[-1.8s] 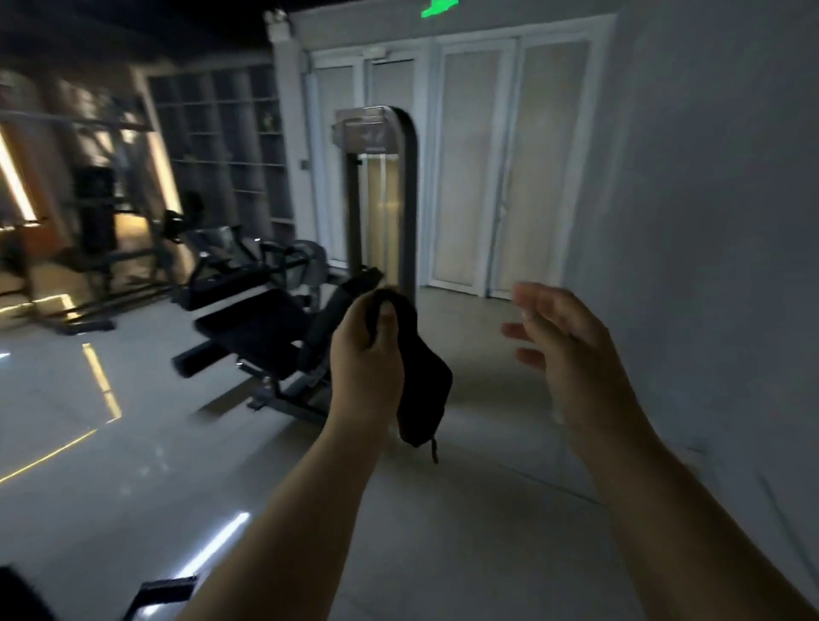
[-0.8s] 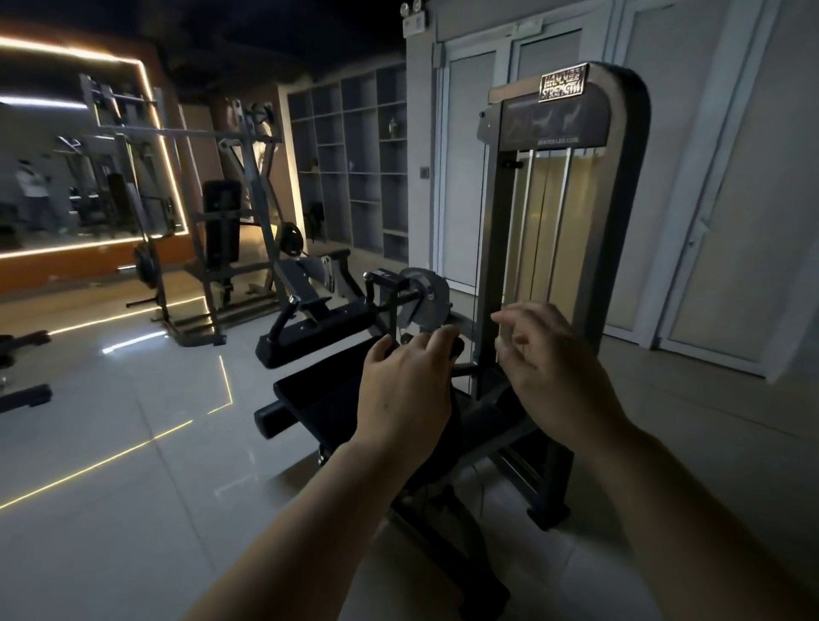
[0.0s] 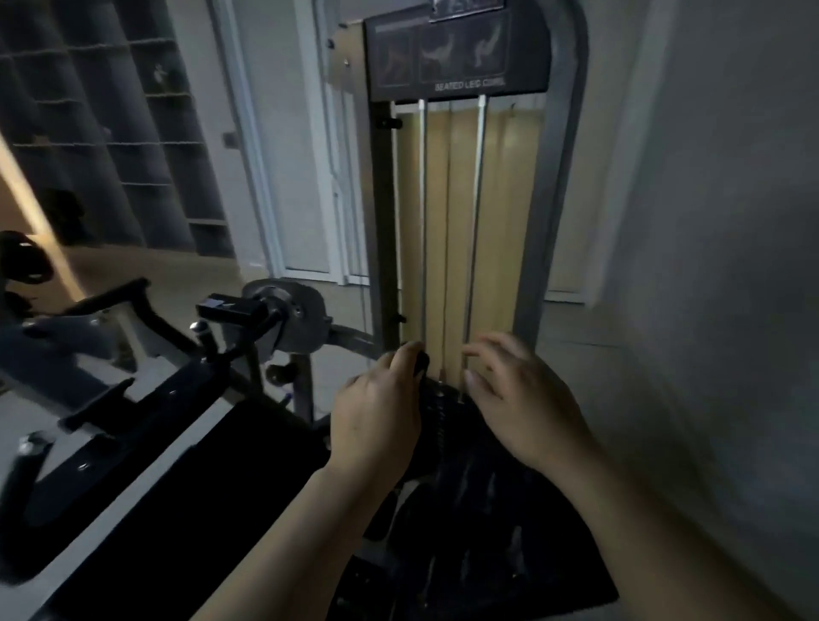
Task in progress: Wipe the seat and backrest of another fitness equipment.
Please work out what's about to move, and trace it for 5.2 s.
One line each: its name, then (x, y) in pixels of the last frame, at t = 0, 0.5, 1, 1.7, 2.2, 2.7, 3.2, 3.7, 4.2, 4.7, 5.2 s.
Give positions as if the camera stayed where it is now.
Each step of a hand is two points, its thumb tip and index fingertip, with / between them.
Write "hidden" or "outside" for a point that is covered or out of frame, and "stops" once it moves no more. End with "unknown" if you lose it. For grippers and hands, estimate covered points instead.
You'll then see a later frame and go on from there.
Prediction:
dark brown cleaning cloth: (422, 397) (549, 337) (544, 445) (531, 420) (564, 503) (538, 414) (548, 484) (547, 514) (530, 410) (535, 495) (537, 413)
left hand: (415, 377)/(421, 348) (538, 369)/(548, 332) (527, 452)/(529, 408) (493, 469)/(500, 438) (507, 469)/(514, 432) (505, 474)/(516, 435) (494, 488)/(502, 465) (496, 509)/(499, 476) (488, 518)/(497, 471) (488, 520)/(495, 473) (489, 519)/(504, 485)
right hand: (463, 366)/(457, 343) (621, 422)/(616, 400) (567, 414)/(556, 405) (527, 422)/(523, 391) (538, 545)/(552, 497) (536, 425)/(540, 392) (540, 507)/(540, 471) (531, 537)/(537, 512) (525, 413)/(527, 396) (519, 532)/(531, 504) (534, 425)/(538, 393)

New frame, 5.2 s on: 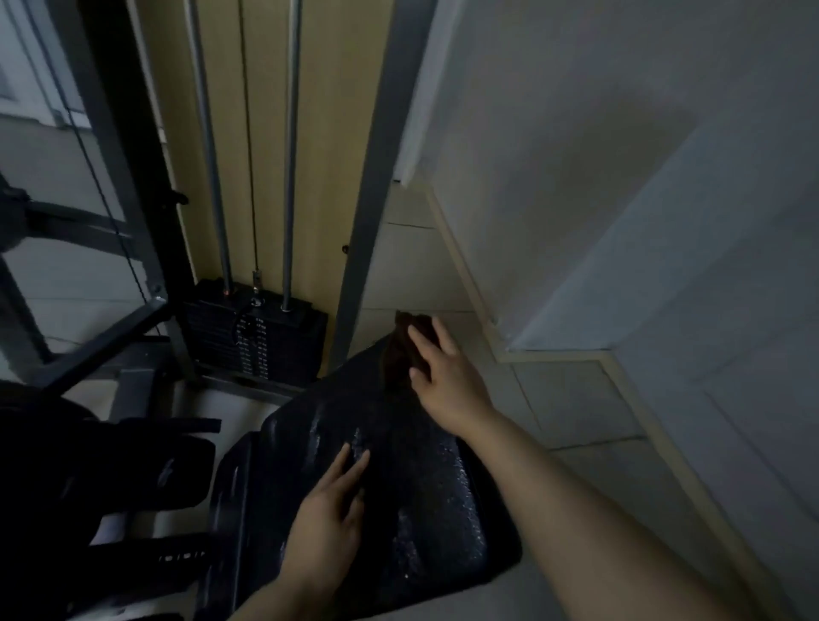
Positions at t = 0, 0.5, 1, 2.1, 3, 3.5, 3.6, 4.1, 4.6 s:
dark brown cleaning cloth: (409, 348) (446, 463) (418, 409) (437, 548) (397, 476) (380, 371) (383, 400) (383, 388) (396, 519)
left hand: (358, 491)/(373, 445) (375, 453)/(370, 419) (362, 459)/(364, 427) (327, 509)/(332, 462) (318, 512)/(311, 459) (319, 506)/(313, 462) (318, 501)/(314, 461) (326, 468)/(314, 440) (320, 476)/(313, 440)
right hand: (408, 365)/(409, 321) (436, 481)/(436, 418) (422, 428)/(407, 390) outside/(383, 554) (351, 536)/(375, 472) (347, 380)/(360, 337) (348, 425)/(367, 378) (352, 398)/(363, 352) (359, 563)/(387, 501)

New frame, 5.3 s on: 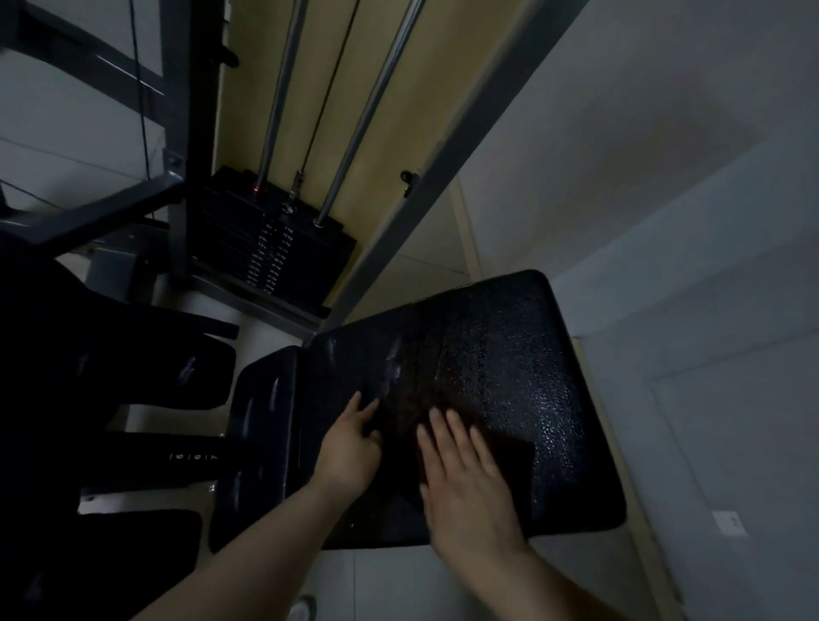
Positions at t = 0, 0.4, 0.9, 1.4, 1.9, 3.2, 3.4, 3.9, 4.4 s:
dark brown cleaning cloth: (461, 461) (416, 327) (456, 476) (419, 391) (416, 388) (386, 355) (388, 445) (373, 351) (341, 338)
left hand: (372, 428)/(376, 392) (362, 441)/(367, 398) (353, 435)/(362, 404) (340, 440)/(346, 409) (333, 434)/(341, 395) (428, 363)/(408, 332) (432, 487)/(422, 439) (416, 355)/(397, 323) (374, 333)/(358, 312)
right hand: (423, 482)/(427, 437) (391, 327)/(395, 289) (415, 515)/(426, 464) (385, 400)/(394, 354) (374, 390)/(392, 344) (488, 375)/(492, 343) (500, 385)/(495, 369) (499, 391)/(500, 377) (488, 387)/(487, 365)

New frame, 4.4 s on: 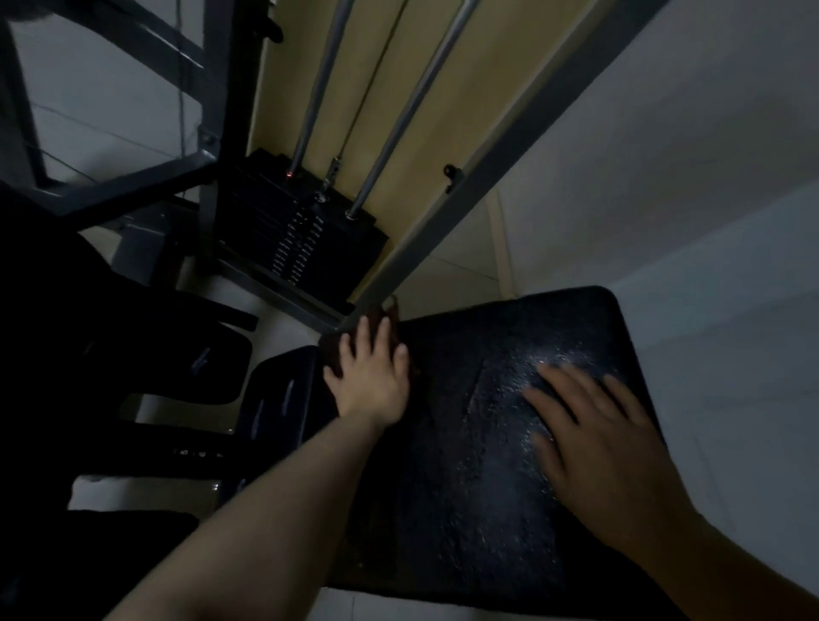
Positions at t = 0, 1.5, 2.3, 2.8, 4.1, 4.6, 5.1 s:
dark brown cleaning cloth: (365, 343) (367, 367) (360, 488) (347, 421) (318, 514) (338, 382) (342, 370)
left hand: (402, 341)/(385, 316) (403, 379)/(394, 343) (402, 520)/(388, 457) (382, 439)/(376, 390) (346, 578)/(360, 476) (366, 405)/(364, 363) (369, 392)/(360, 353)
right hand: (537, 424)/(533, 394) (446, 485)/(444, 463) (441, 493)/(444, 466) (425, 500)/(430, 491) (386, 494)/(394, 490) (369, 500)/(377, 526) (358, 507)/(378, 505)

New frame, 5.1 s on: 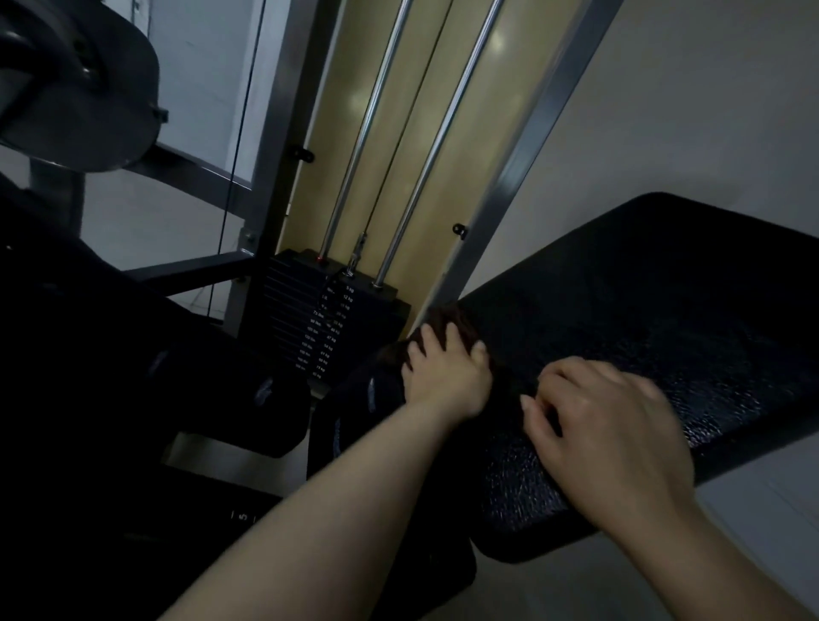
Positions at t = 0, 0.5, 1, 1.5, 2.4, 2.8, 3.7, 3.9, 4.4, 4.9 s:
dark brown cleaning cloth: (438, 335) (458, 397) (467, 432) (444, 395) (377, 377) (368, 453) (373, 396) (365, 373) (374, 381) (364, 431)
left hand: (477, 340)/(449, 323) (516, 410)/(476, 370) (529, 500)/(510, 461) (450, 394)/(475, 412) (399, 381)/(394, 354) (399, 485)/(410, 436) (397, 398)/(394, 369) (391, 372)/(384, 352) (393, 386)/(383, 361) (394, 434)/(382, 394)
right hand: (533, 396)/(548, 412) (529, 395)/(544, 412) (531, 400)/(546, 415) (532, 390)/(549, 417) (398, 567)/(407, 531) (389, 616)/(419, 555) outside/(412, 545) outside/(413, 547) (391, 610)/(393, 457) (393, 563)/(393, 441)

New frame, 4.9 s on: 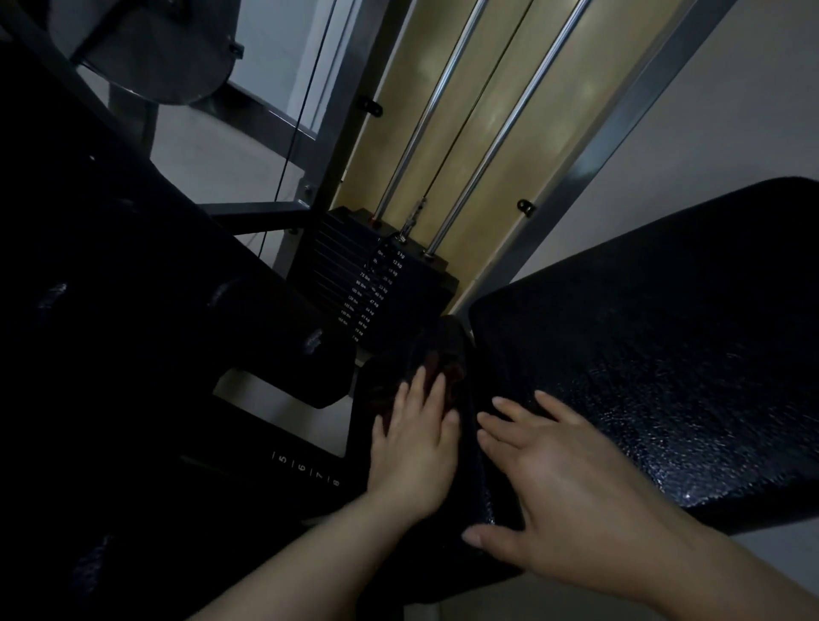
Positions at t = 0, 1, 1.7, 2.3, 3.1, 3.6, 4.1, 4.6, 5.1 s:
dark brown cleaning cloth: (416, 394) (433, 344) (421, 344) (430, 338) (379, 380) (377, 433) (377, 377) (374, 422) (382, 449)
left hand: (448, 402)/(438, 361) (460, 342)/(457, 308) (445, 344)/(436, 317) (463, 331)/(442, 301) (407, 377)/(384, 355) (424, 429)/(401, 392) (401, 373)/(380, 358) (410, 421)/(386, 392) (425, 472)/(401, 422)
right hand: (450, 533)/(455, 409) (452, 546)/(461, 505) (452, 586)/(446, 540) (458, 602)/(453, 572) (469, 498)/(457, 454) (471, 505)/(453, 449) (463, 510)/(456, 462) (456, 496)/(452, 460) (438, 475)/(433, 470)

